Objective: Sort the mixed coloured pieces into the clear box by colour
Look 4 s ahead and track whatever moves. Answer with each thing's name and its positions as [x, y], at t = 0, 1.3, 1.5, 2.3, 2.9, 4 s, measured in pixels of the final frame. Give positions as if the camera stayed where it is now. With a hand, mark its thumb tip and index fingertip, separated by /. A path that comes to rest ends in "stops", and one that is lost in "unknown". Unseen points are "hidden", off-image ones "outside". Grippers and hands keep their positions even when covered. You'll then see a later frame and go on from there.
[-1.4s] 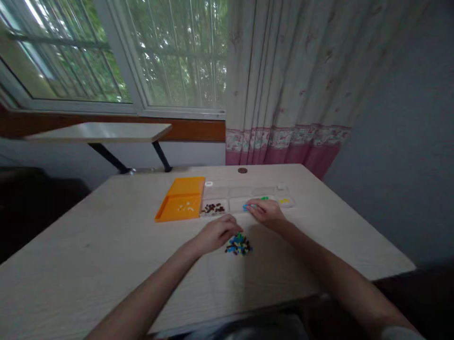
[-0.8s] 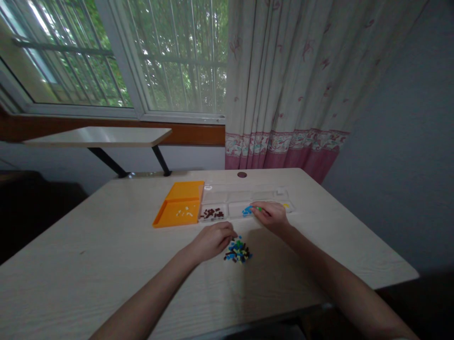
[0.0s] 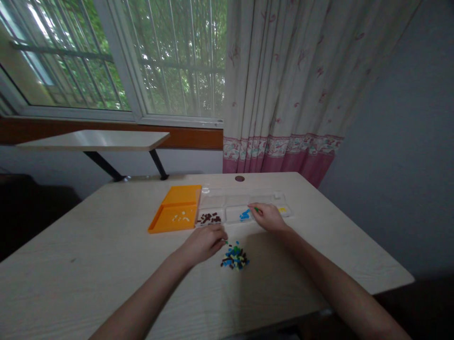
small green piece: hidden [242, 220] [248, 216] [263, 198] hidden hidden
left hand: [224, 241]/[227, 242] [227, 241]/[231, 242] [227, 244]/[230, 247] [225, 244]/[227, 245] [228, 241]/[228, 241] [216, 221]/[218, 221]
right hand: [252, 209]/[248, 207] [244, 223]/[242, 221] [250, 219]/[248, 217] [267, 202]/[263, 198] [234, 242]/[230, 240] [241, 242]/[239, 242]

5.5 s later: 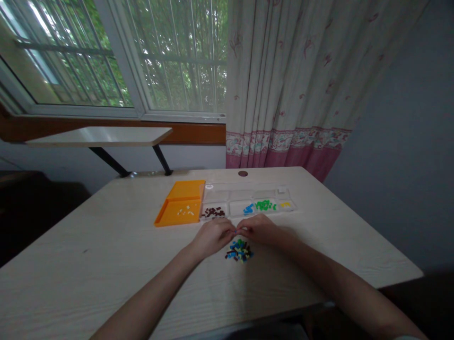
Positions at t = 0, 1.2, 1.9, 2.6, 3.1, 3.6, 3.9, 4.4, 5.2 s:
small blue piece: [236, 230] [252, 201] hidden hidden hidden hidden hidden hidden hidden
small blue piece: hidden hidden [234, 228] [249, 209] [252, 205] hidden hidden hidden hidden
small blue piece: hidden hidden hidden hidden hidden [230, 243] [231, 241] [234, 227] [252, 203]
left hand: [235, 233]/[235, 236] [228, 234]/[232, 236] [230, 229]/[232, 229] [232, 240]/[232, 243] [229, 240]/[232, 245] [223, 242]/[230, 242] [228, 239]/[231, 242] [231, 226]/[232, 231] [230, 245]/[233, 246]
right hand: [239, 233]/[238, 231] [255, 202]/[253, 201] [239, 230]/[236, 228] [251, 211]/[248, 211] [254, 206]/[252, 206] [255, 203]/[252, 201] [248, 214]/[245, 214] [239, 228]/[235, 228] [255, 206]/[253, 204]

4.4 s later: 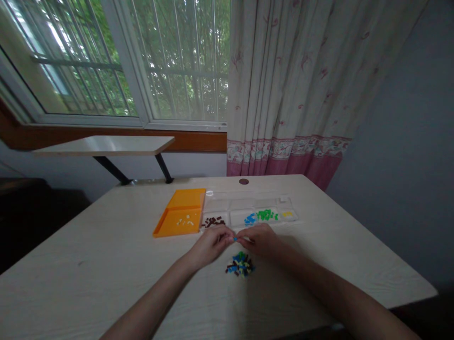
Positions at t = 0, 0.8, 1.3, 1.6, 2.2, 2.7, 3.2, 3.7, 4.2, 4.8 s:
small blue piece: [236, 238] [254, 212] [254, 212] hidden hidden hidden hidden hidden hidden hidden
small blue piece: hidden hidden hidden [235, 241] [236, 237] [251, 218] [253, 214] hidden hidden hidden
small blue piece: hidden hidden hidden hidden hidden hidden hidden [235, 239] [236, 237] [247, 221]
left hand: [233, 237]/[233, 243] [231, 258]/[234, 259] [231, 256]/[233, 260] [232, 240]/[233, 243] [234, 238]/[234, 241] [235, 253]/[238, 254] [236, 254]/[236, 258] [233, 238]/[233, 242] [234, 238]/[234, 242] [237, 249]/[244, 244]
right hand: [240, 239]/[236, 239] [257, 216]/[255, 214] [256, 215]/[254, 214] [255, 214]/[253, 213] [240, 241]/[237, 241] [254, 219]/[252, 218] [256, 217]/[254, 215] [255, 213]/[253, 212] [239, 243]/[238, 244] [249, 224]/[248, 224]

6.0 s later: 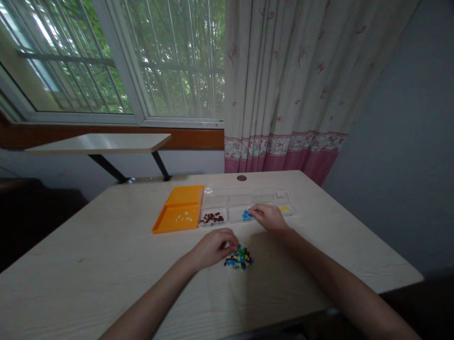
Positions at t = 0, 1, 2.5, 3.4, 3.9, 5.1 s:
small green piece: [238, 250] [240, 222] hidden hidden hidden hidden
small blue piece: hidden hidden [234, 230] [250, 212] [251, 211] hidden
left hand: [237, 248]/[238, 251] [234, 234]/[234, 236] [234, 233]/[232, 234] [235, 245]/[244, 245] [232, 247]/[244, 247] [232, 231]/[234, 228]
right hand: [251, 211]/[250, 212] [243, 225]/[241, 222] [244, 228]/[240, 227] [252, 213]/[250, 212] [253, 212]/[250, 211] [237, 231]/[235, 227]

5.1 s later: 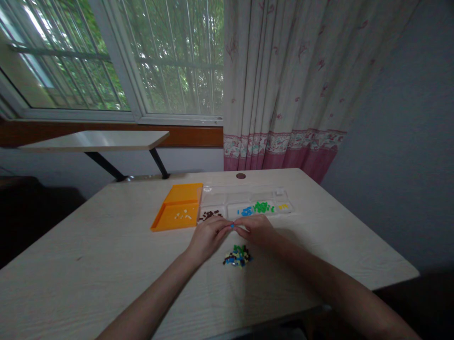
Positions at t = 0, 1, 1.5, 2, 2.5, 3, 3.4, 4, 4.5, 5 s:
small blue piece: [233, 226] [250, 206] hidden hidden hidden hidden hidden hidden hidden hidden
small green piece: hidden hidden hidden [234, 224] [248, 209] [263, 201] hidden hidden hidden hidden
small green piece: hidden hidden hidden hidden hidden hidden [235, 235] [234, 229] [248, 208] [255, 202]
left hand: [231, 229]/[233, 226] [232, 244]/[235, 247] [229, 228]/[231, 229] [230, 227]/[232, 226] [233, 244]/[235, 249] [234, 247]/[237, 249] [233, 236]/[235, 236] [230, 230]/[231, 230] [235, 244]/[239, 241] [237, 247]/[238, 248]
right hand: [236, 228]/[234, 225] [253, 208]/[249, 206] [246, 212]/[243, 210] [238, 224]/[237, 223] [251, 211]/[248, 210] [266, 202]/[264, 202] [268, 201]/[265, 200] [233, 231]/[234, 230] [250, 212]/[247, 209] [258, 206]/[254, 202]

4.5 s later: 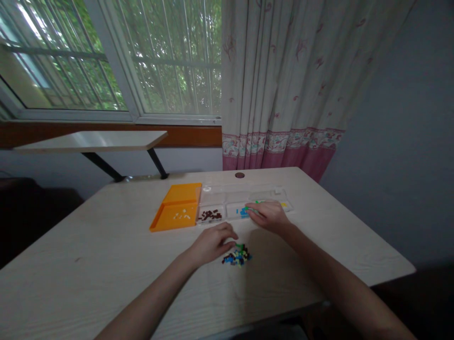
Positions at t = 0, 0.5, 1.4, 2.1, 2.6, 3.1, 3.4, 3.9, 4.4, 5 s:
small green piece: hidden hidden [234, 225] [247, 207] [250, 204] [262, 198] hidden hidden hidden hidden
long green piece: hidden hidden hidden hidden hidden [234, 241] [235, 233] [235, 229] [245, 212] [252, 202]
left hand: [234, 243]/[238, 241] [236, 246]/[237, 248] [230, 225]/[231, 229] [235, 242]/[246, 243] [232, 244]/[242, 246] [230, 238]/[234, 239] [230, 233]/[232, 235] [233, 229]/[232, 234] [223, 249]/[227, 244] [223, 255]/[224, 256]
right hand: [249, 211]/[246, 208] [257, 205]/[253, 201] [236, 232]/[236, 230] [249, 210]/[248, 208] [252, 208]/[251, 206] [265, 200]/[264, 198] [266, 201]/[263, 200] [241, 229]/[235, 226] [247, 215]/[245, 211] [254, 204]/[252, 200]

